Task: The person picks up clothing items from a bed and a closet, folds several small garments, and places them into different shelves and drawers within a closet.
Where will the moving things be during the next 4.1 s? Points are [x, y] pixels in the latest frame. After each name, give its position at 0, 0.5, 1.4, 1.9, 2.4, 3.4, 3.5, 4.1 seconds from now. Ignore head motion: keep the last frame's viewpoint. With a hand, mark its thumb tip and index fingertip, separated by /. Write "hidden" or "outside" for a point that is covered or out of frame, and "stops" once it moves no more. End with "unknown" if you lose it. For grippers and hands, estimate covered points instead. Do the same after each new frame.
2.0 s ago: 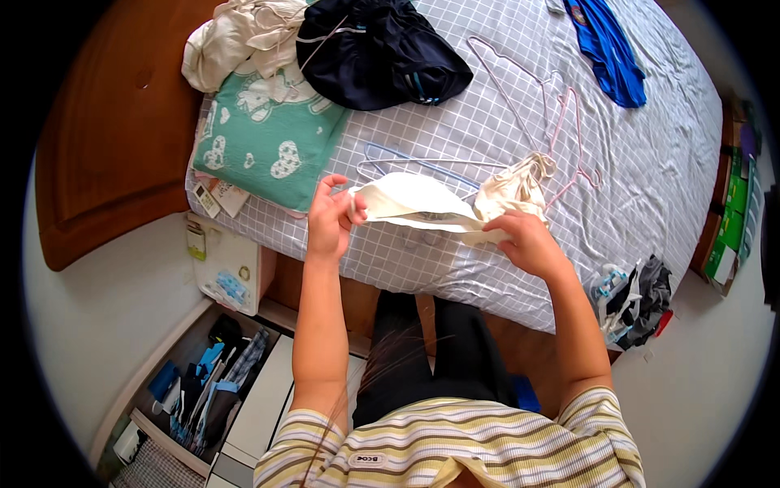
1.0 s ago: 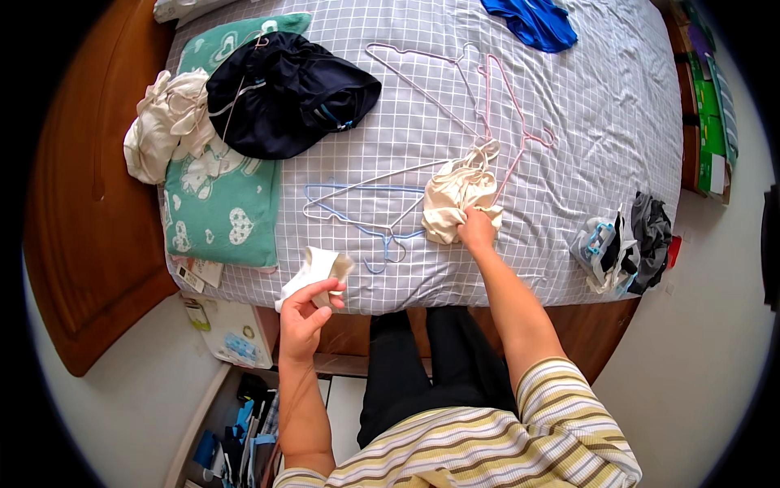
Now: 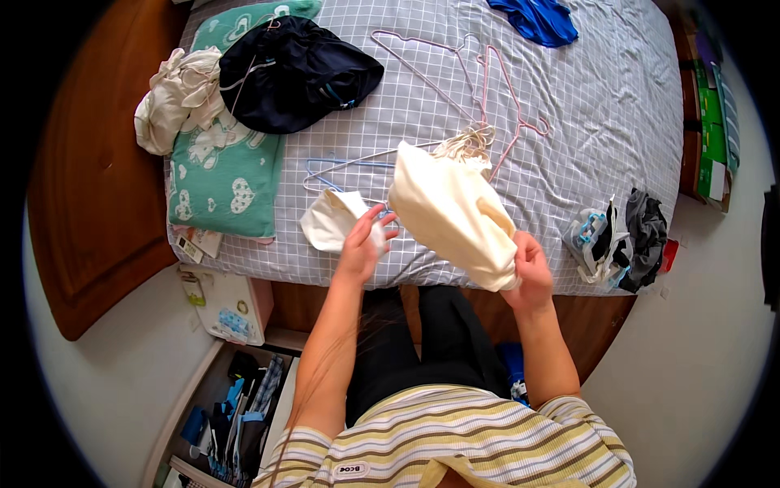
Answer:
white bra: [334, 221] [298, 258] [216, 354] [241, 343] [308, 279] [279, 264] [229, 290] [276, 263]
cream sports bra: [455, 217] [388, 221] [210, 445] [242, 444] [268, 252] [245, 239] [226, 264] [294, 249]
left hand: [373, 219]/[384, 209] [310, 228]/[326, 218] [224, 362]/[205, 348] [289, 350]/[280, 348] [286, 262]/[269, 247] [247, 257]/[239, 254] [242, 274]/[232, 273] [295, 276]/[288, 269]
right hand: [507, 265]/[514, 260] [491, 220]/[496, 212] [231, 349]/[223, 332] [259, 381]/[266, 369] [308, 174]/[301, 161] [349, 153]/[341, 152] [348, 167]/[335, 163] [376, 202]/[376, 194]

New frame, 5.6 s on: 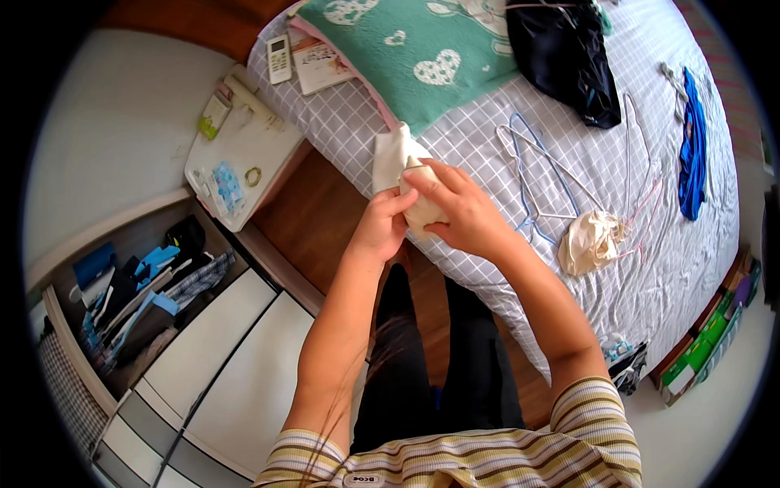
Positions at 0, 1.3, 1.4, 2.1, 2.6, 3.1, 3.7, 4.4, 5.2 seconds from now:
white bra: [392, 156] [134, 320] [131, 313] [117, 297] [112, 290] [131, 299] [502, 303] [570, 255] [573, 268]
cream sports bra: [422, 201] [81, 305] hidden hidden hidden hidden hidden hidden hidden
cream camisole with thin straps: [591, 242] [591, 242] [591, 242] [591, 242] [591, 242] [591, 242] [591, 242] [591, 242] [617, 279]
left hand: [410, 193]/[424, 188] [140, 333]/[139, 323] [136, 330]/[134, 319] [116, 319]/[123, 304] [113, 315]/[119, 301] [131, 316]/[136, 303] [453, 318]/[467, 305] [569, 269]/[569, 266] [572, 290]/[573, 284]
right hand: [438, 219]/[417, 178] [83, 300]/[80, 300] [83, 305]/[82, 305] [88, 313]/[86, 313] [93, 297]/[90, 299] [220, 218]/[237, 220] [560, 274]/[554, 276] [573, 299]/[572, 295] [638, 279]/[635, 280]

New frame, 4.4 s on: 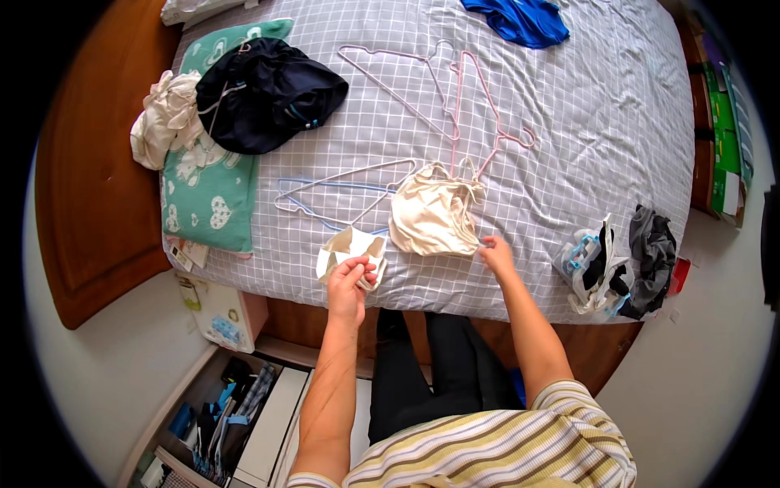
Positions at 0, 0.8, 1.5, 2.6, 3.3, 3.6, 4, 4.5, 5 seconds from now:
white bra: [351, 254] [342, 271] [262, 426] outside outside outside outside [224, 483] [211, 442]
cream camisole with thin straps: [435, 213] [421, 228] [276, 395] [241, 476] outside outside outside [229, 471] [215, 432]
white sliding closet door with gray stripes: [264, 429] [264, 429] [264, 429] [264, 429] [264, 429] [264, 429] [264, 429] [264, 429] outside
left hand: [358, 265]/[363, 259] [359, 286]/[363, 277] [220, 404]/[223, 405] outside outside outside outside [236, 478]/[230, 475] [250, 472]/[253, 477]
right hand: [476, 245]/[478, 239] [454, 203]/[453, 206] [326, 399]/[318, 390] [208, 458]/[197, 448] outside outside outside [222, 476]/[224, 473] [231, 456]/[233, 454]

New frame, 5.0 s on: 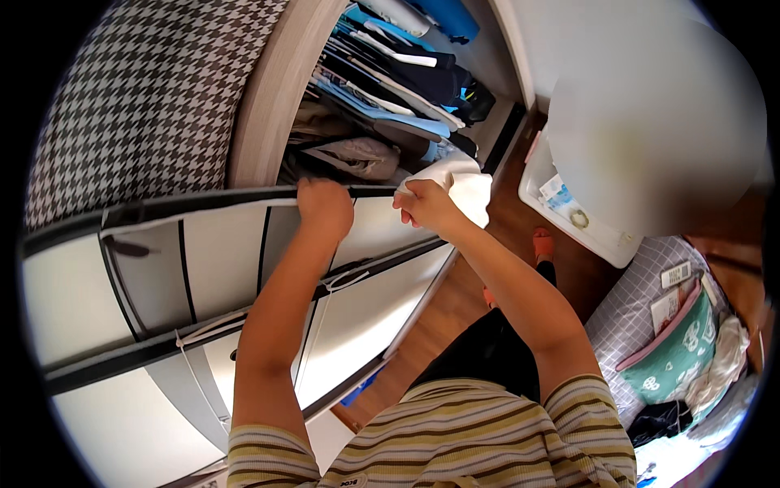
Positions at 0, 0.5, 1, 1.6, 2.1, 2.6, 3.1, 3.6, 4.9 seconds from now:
white bra: [448, 177] [422, 178] [394, 165] [342, 149] [331, 142] [340, 148] [323, 149] [356, 128] [356, 128]
cream camisole with thin straps: [470, 199] [447, 192] [412, 178] [381, 165] [358, 156] [373, 162] [349, 164] [356, 144] [356, 144]
white sliding closet door with gray stripes: [256, 250] [285, 240] stops
left hand: [340, 204]/[327, 202] [323, 199]/[316, 199] [249, 144]/[242, 149] [253, 156]/[243, 154] [262, 158]/[251, 152] [265, 161]/[252, 149] [271, 157]/[255, 148] [342, 178]/[316, 159] [502, 347]/[500, 342]
right hand: [397, 201]/[404, 208] [363, 180]/[368, 188] [361, 166]/[346, 169] [281, 134]/[280, 132] [266, 149]/[265, 148] [283, 146]/[281, 144] [347, 130]/[345, 113] [429, 198]/[429, 187] [507, 417]/[508, 413]

